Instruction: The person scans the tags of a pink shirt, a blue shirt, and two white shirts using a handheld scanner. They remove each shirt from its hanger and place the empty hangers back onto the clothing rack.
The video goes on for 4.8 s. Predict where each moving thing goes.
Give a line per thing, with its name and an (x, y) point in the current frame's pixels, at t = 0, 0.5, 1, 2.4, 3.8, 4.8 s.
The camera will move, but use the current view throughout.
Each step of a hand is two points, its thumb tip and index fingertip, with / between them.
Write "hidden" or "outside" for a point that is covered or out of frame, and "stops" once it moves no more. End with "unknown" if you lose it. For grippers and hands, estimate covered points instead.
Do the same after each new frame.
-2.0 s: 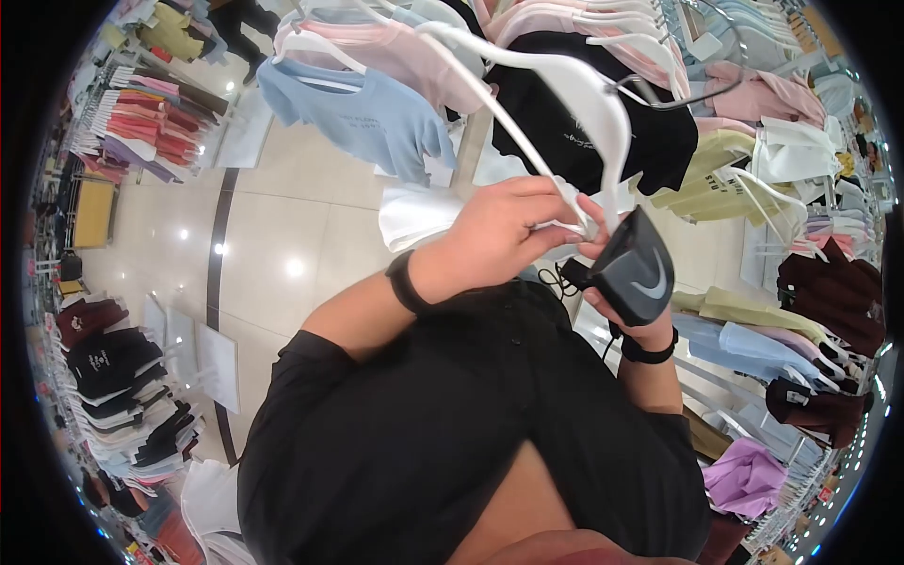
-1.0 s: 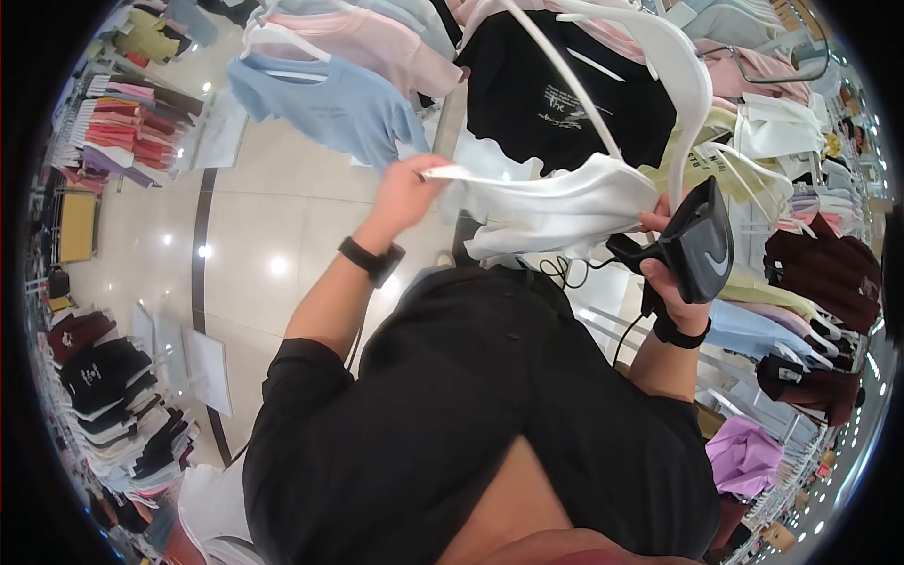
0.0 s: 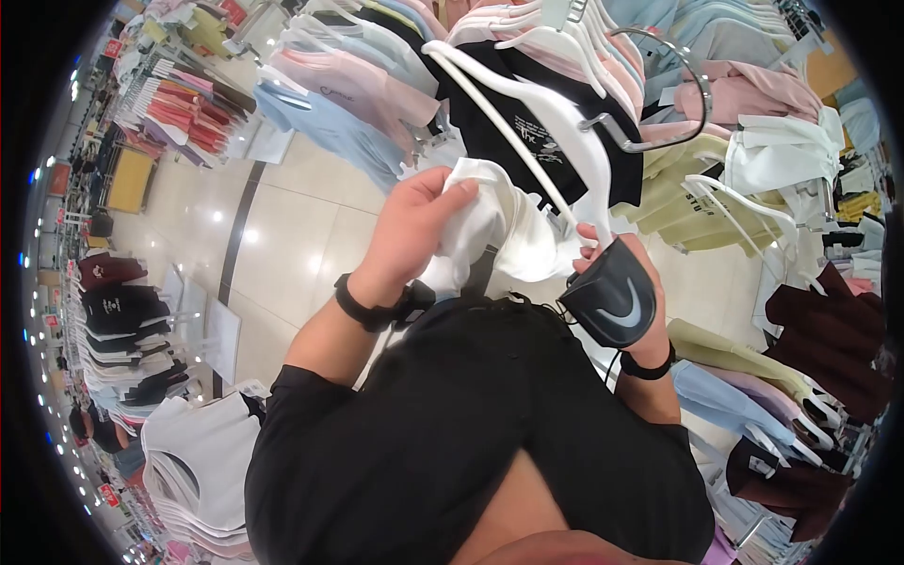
black handheld barcode scanner: (612, 294) (565, 304) (571, 252) (588, 313) (576, 283) (495, 167)
white T-shirt with 'colours' text: (494, 226) (528, 254) (514, 217) (375, 132) (420, 166) (408, 165)
white plastic hanger: (554, 120) (474, 154) (509, 106) (538, 158) (493, 166) (462, 99)
left hand: (467, 184)/(480, 185) (536, 242)/(545, 243) (508, 235)/(526, 225) (373, 102)/(377, 98) (399, 142)/(407, 118) (367, 119)/(364, 93)
right hand: (577, 294)/(583, 259) (541, 304)/(537, 274) (532, 283)/(549, 222) (543, 296)/(561, 291) (552, 260)/(545, 248) (463, 201)/(495, 174)

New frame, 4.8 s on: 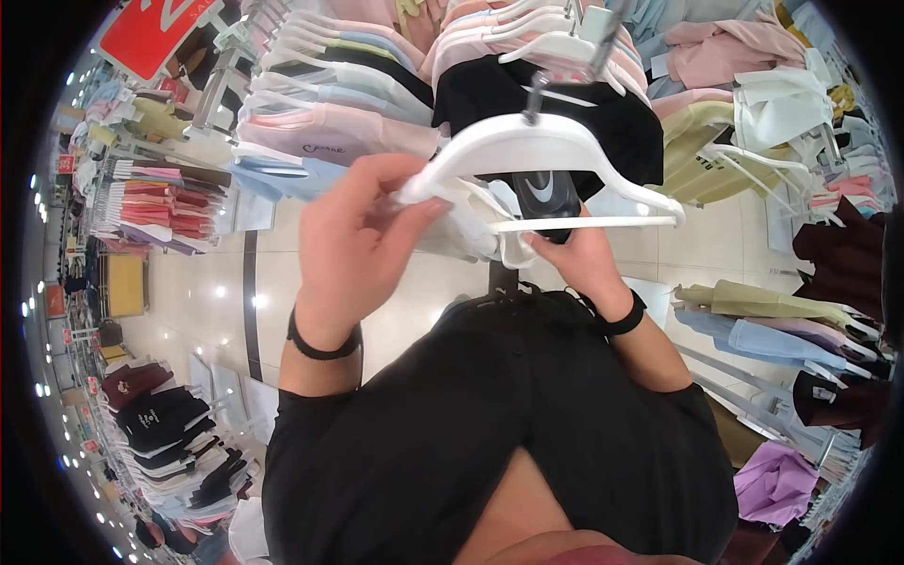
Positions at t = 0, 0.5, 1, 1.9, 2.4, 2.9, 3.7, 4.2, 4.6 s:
black handheld barcode scanner: (545, 198) (598, 190) (606, 189) (601, 263) (646, 233) (667, 170) (659, 176) (645, 226) (649, 261)
white T-shirt with 'colours' text: (473, 229) (472, 250) (479, 257) (499, 238) (524, 236) (548, 181) (541, 162) (528, 172) (550, 173)
white plastic hanger: (530, 148) (435, 210) (460, 221) (492, 208) (552, 163) (574, 91) (565, 88) stops
left hand: (435, 200)/(423, 168) (358, 244)/(348, 220) (384, 253)/(376, 229) (429, 243)/(425, 208) (439, 204)/(436, 191) (470, 129)/(465, 117) (461, 179)/(457, 170) (484, 235)/(462, 217) (592, 243)/(583, 242)
right hand: (525, 243)/(545, 204) (587, 238)/(587, 209) (574, 237)/(577, 199) (584, 283)/(586, 244) (629, 266)/(640, 212) (653, 204)/(658, 166) (645, 204)/(652, 174) (627, 257)/(636, 221) (643, 299)/(645, 238)

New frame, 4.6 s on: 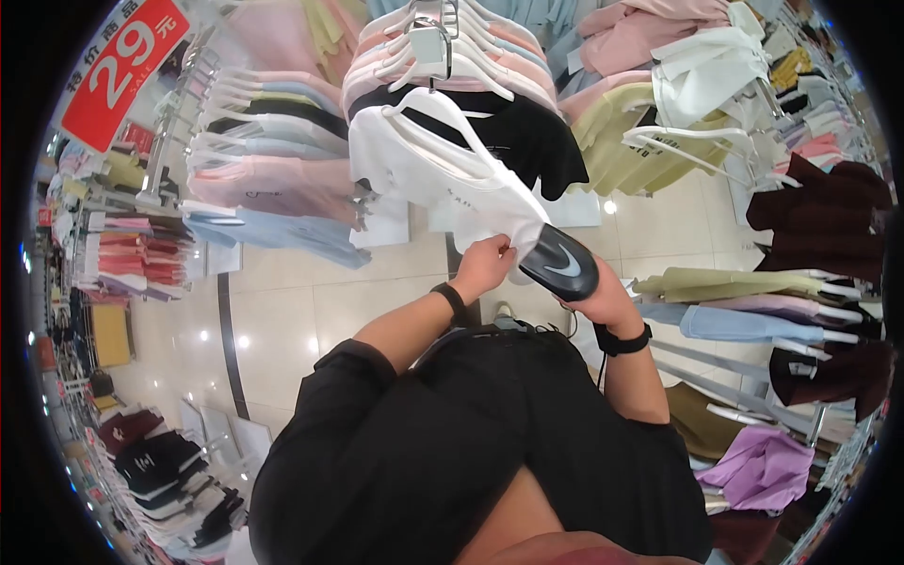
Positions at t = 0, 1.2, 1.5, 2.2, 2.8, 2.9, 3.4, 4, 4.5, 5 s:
black handheld barcode scanner: (559, 263) (561, 256) (566, 258) (559, 305) (570, 307) (570, 307) (579, 303) (582, 297) (589, 351) (588, 390)
white T-shirt with 'colours' text: (455, 191) (499, 216) (490, 214) (471, 206) (463, 199) (463, 200) (469, 192) (462, 193) (460, 168) (460, 168)
left hand: (514, 252)/(507, 252) (513, 314)/(509, 290) (489, 268)/(504, 263) (475, 264)/(473, 243) (458, 257)/(455, 235) (457, 257)/(454, 236) (461, 263)/(456, 247) (439, 297)/(433, 293) (402, 315)/(399, 314) (421, 301)/(419, 301)
right hand: (557, 302)/(553, 240) (554, 291)/(551, 267) (558, 296)/(554, 266) (569, 338)/(563, 312) (576, 338)/(575, 319) (576, 339)/(575, 320) (584, 334)/(578, 300) (578, 324)/(584, 300) (575, 370)/(585, 362) (575, 397)/(579, 397)

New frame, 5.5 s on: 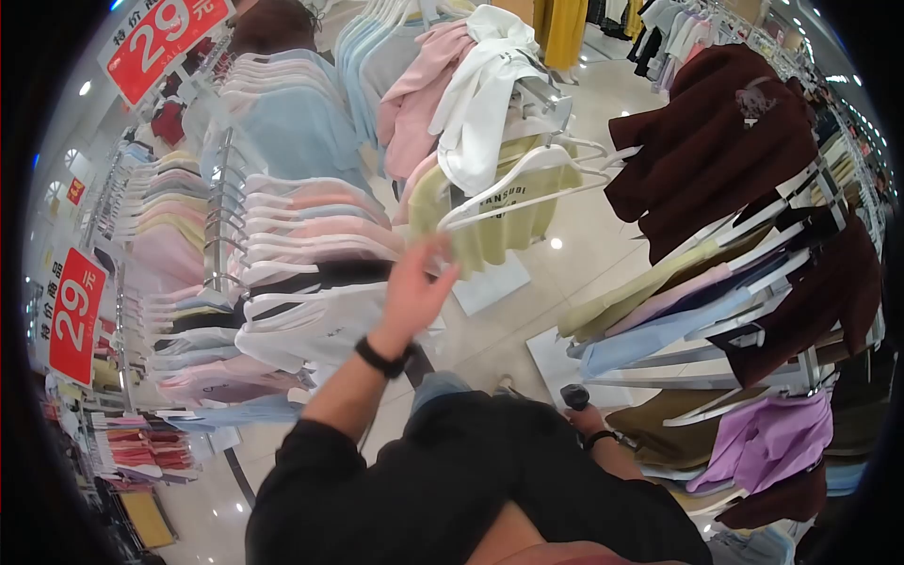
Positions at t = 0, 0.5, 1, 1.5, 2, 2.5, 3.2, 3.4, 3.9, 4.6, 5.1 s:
black handheld barcode scanner: (575, 398) (586, 424) (584, 435) hidden hidden hidden (496, 394) (425, 442) (373, 412) (437, 411) (491, 395)
white T-shirt with multicolored letters: (483, 92) (488, 106) (505, 93) (511, 71) (361, 145) (348, 288) (285, 398) (271, 403) (290, 420) (423, 405) (426, 374)
left hand: (457, 270)/(446, 239) (521, 72)/(491, 29) (517, 40)/(506, 24) outside (212, 65)/(242, 33) (237, 252)/(244, 216) (222, 401)/(202, 380) (214, 418)/(193, 402) (236, 445)/(214, 426) (397, 423)/(385, 370) (383, 371)/(389, 366)
right hand: (564, 412)/(570, 414) (576, 433)/(582, 437) (569, 441)/(573, 446) (579, 429)/(582, 434) (582, 421)/(585, 425) (571, 420)/(575, 422) (486, 421)/(488, 407) (419, 474)/(403, 436) (373, 456)/(354, 395) (439, 464)/(407, 408) (491, 437)/(470, 382)

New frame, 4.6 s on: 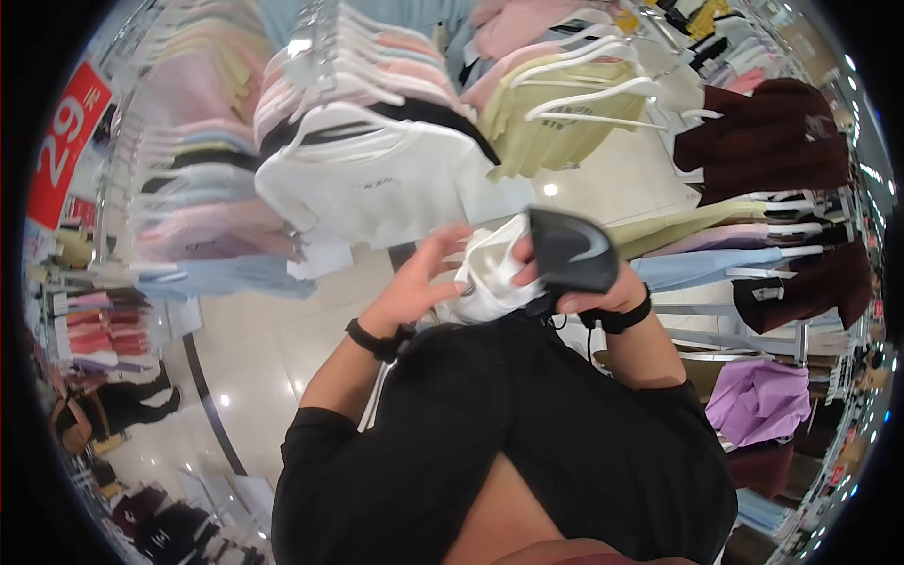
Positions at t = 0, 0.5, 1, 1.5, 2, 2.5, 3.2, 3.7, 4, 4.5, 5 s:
black handheld barcode scanner: (571, 253) (589, 263) (623, 134) (633, 86) (634, 120) (577, 228) (603, 269) (602, 265) (631, 272) (619, 289) (628, 292)
white T-shirt with multicolored letters: (492, 271) (514, 235) (481, 246) (458, 271) (473, 260) (507, 255) (461, 264) (439, 244) (419, 220) (425, 206) (542, 215)
white plastic hanger: (607, 96) (607, 96) (607, 96) (587, 103) (573, 129) (534, 213) (528, 235) (505, 223) (528, 208) (532, 232) (549, 233)
left hand: (464, 284)/(460, 223) (469, 218)/(474, 215) (445, 250)/(447, 245) (431, 271)/(428, 267) (447, 274)/(450, 261) (488, 261)/(496, 248) (427, 254)/(439, 243) (388, 225)/(393, 212) (353, 197)/(355, 191) (424, 170)/(419, 170) (516, 210)/(528, 161)
right hand: (562, 316)/(524, 250) (583, 307)/(568, 247) (598, 153)/(603, 140) (607, 95)/(609, 90) (604, 135)/(611, 108) (561, 258)/(561, 193) (585, 281)/(586, 236) (589, 291)/(582, 238) (604, 287)/(607, 238) (598, 289)/(592, 254) (609, 281)/(600, 255)

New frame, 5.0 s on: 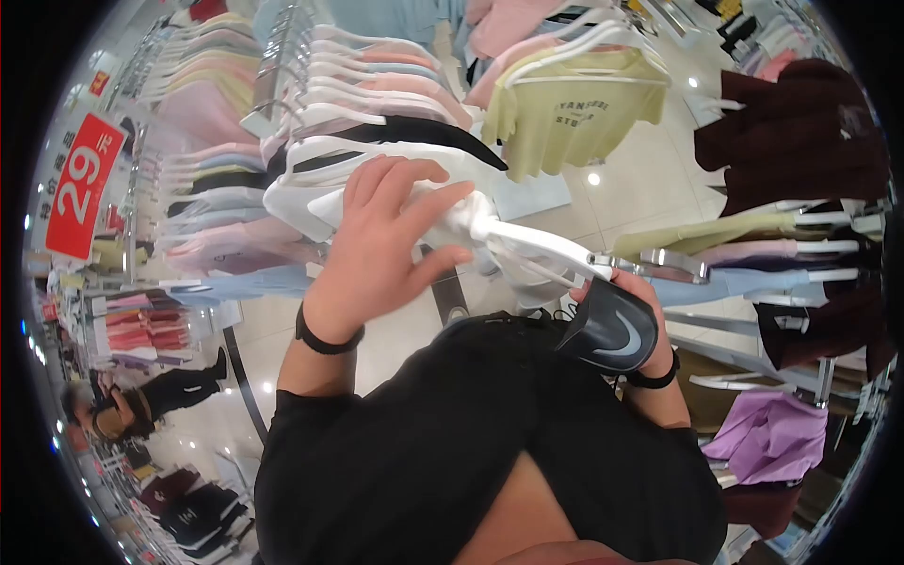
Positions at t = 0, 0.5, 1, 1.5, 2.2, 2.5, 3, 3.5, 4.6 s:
black handheld barcode scanner: (610, 326) (683, 301) (536, 320) (522, 318) (540, 314) (571, 310) (546, 302) (559, 283) (652, 310)
white T-shirt with multicolored letters: (487, 254) (469, 239) (446, 249) (464, 282) (468, 269) (460, 264) (446, 280) (440, 260) (626, 169)
white plastic hanger: (544, 249) (521, 187) (550, 203) (546, 273) (476, 250) (437, 233) (433, 256) (439, 241) (659, 90)
left hand: (461, 249)/(467, 197) (447, 221)/(436, 192) (443, 238)/(432, 197) (439, 276)/(437, 223) (402, 275)/(388, 245) (372, 272)/(363, 253) (380, 286)/(373, 262) (366, 269)/(359, 245) (569, 119)/(552, 108)
right hand: (590, 312)/(581, 283) (643, 335)/(637, 292) (542, 329)/(528, 299) (536, 321)/(517, 284) (550, 327)/(543, 296) (560, 314)/(561, 285) (538, 311)/(537, 278) (539, 296)/(545, 257) (634, 336)/(642, 295)

